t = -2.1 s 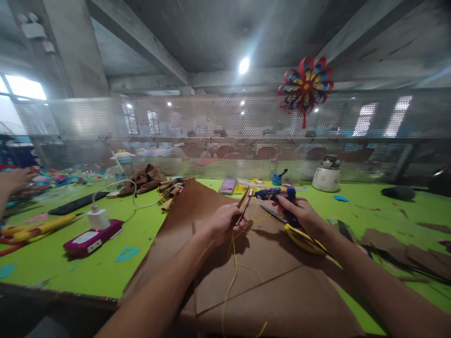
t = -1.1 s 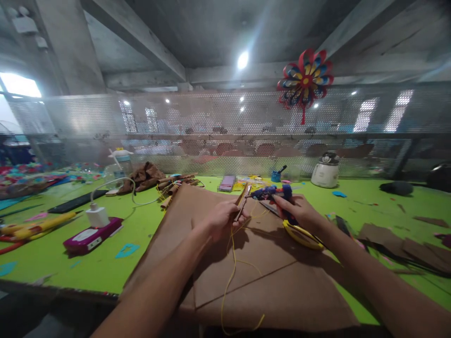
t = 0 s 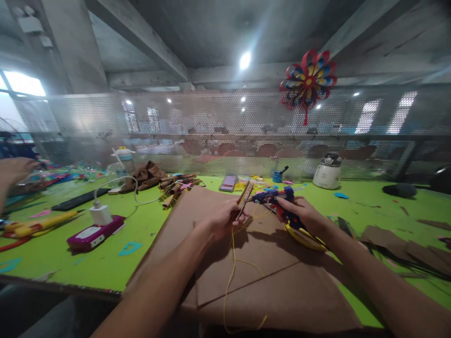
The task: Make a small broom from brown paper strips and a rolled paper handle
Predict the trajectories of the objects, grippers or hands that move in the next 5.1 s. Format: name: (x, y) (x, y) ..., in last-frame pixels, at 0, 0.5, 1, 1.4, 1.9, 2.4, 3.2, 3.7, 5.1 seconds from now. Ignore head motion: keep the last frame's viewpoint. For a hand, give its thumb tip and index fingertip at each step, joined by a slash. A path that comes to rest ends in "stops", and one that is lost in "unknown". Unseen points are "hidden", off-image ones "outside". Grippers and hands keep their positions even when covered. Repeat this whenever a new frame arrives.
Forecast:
blue hot glue gun: (276, 198) (277, 206) (276, 212) hidden hidden hidden hidden hidden hidden
brown paper bundle with yellow string: (242, 201) (238, 200) (252, 204) (259, 211) (257, 215) (260, 213) (262, 212) (261, 210) (257, 224)
left hand: (241, 210)/(245, 209) (239, 208)/(245, 202) (251, 217)/(257, 216) (258, 222)/(268, 215) (260, 214)/(260, 224) (265, 215)/(262, 223) (265, 216)/(261, 224) (264, 216)/(262, 223) (260, 220)/(269, 225)
right hand: (278, 201)/(279, 216) (278, 215)/(283, 212) (267, 191)/(271, 182) (262, 198)/(270, 185) (263, 200)/(266, 189) (266, 197)/(266, 190) (269, 197)/(264, 198) (271, 193)/(266, 196) (262, 211)/(259, 196)

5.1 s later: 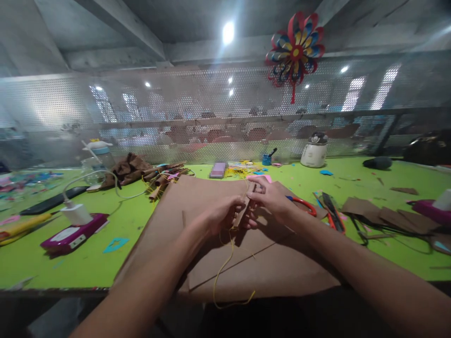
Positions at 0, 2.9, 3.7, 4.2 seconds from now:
blue hot glue gun: hidden (273, 180) (260, 186) (259, 187)
brown paper bundle with yellow string: (244, 207) hidden (226, 200) (227, 202)
right hand: (248, 195)/(245, 180) (276, 189)/(274, 185) (266, 192)/(267, 211) (265, 194)/(268, 211)

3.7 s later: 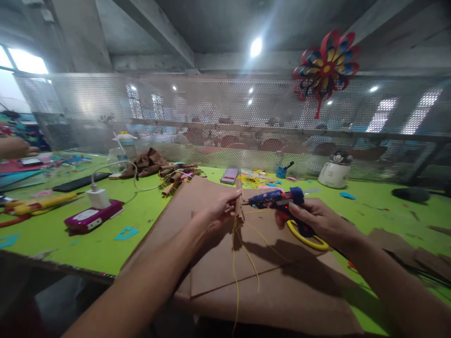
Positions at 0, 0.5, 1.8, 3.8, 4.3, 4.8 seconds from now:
blue hot glue gun: (278, 199) (277, 200) (277, 204) (279, 208) (278, 212) (280, 208)
left hand: (242, 192)/(243, 197) (245, 195)/(246, 200) (245, 199)/(247, 208) unknown
right hand: (286, 207)/(283, 227) (284, 208)/(284, 226) (285, 213)/(288, 232) (286, 219)/(291, 238) (287, 222)/(292, 242) (288, 217)/(293, 237)

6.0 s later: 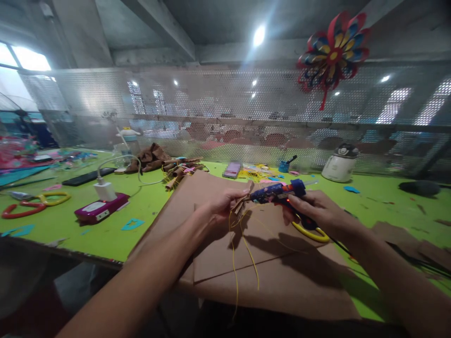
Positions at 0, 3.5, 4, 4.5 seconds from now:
blue hot glue gun: (280, 192) (279, 208) (284, 199) (282, 194)
right hand: (287, 201)/(291, 224) (287, 222)/(289, 236) (295, 209)/(289, 224) (290, 204)/(286, 218)

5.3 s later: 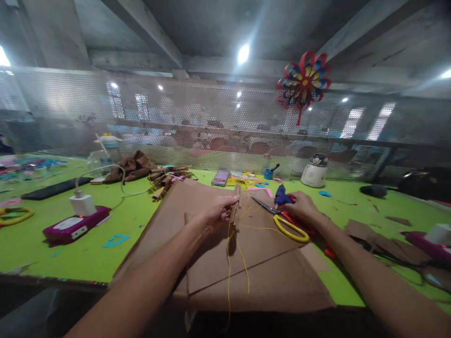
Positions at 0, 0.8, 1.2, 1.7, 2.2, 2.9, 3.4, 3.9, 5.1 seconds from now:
left hand: (241, 198)/(237, 207) (239, 195)/(235, 206) (240, 194)/(237, 202) (237, 196)/(235, 204) (237, 196)/(232, 202) stops
right hand: (283, 205)/(284, 203) (233, 208)/(237, 218) (235, 214)/(241, 226) (234, 217)/(240, 228) (234, 218)/(239, 228) (233, 219)/(238, 227) (234, 220)/(238, 228) (241, 213)/(239, 209) (240, 208)/(249, 219)

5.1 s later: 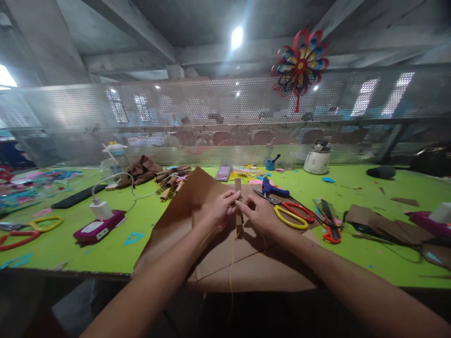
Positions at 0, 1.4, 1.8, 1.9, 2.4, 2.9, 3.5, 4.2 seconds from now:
right hand: (238, 203)/(248, 212) (248, 193)/(249, 201) (256, 184)/(254, 191) (253, 187)/(252, 191) (240, 205)/(246, 209) (245, 199)/(249, 206) (242, 204)/(243, 211) (241, 202)/(243, 206)

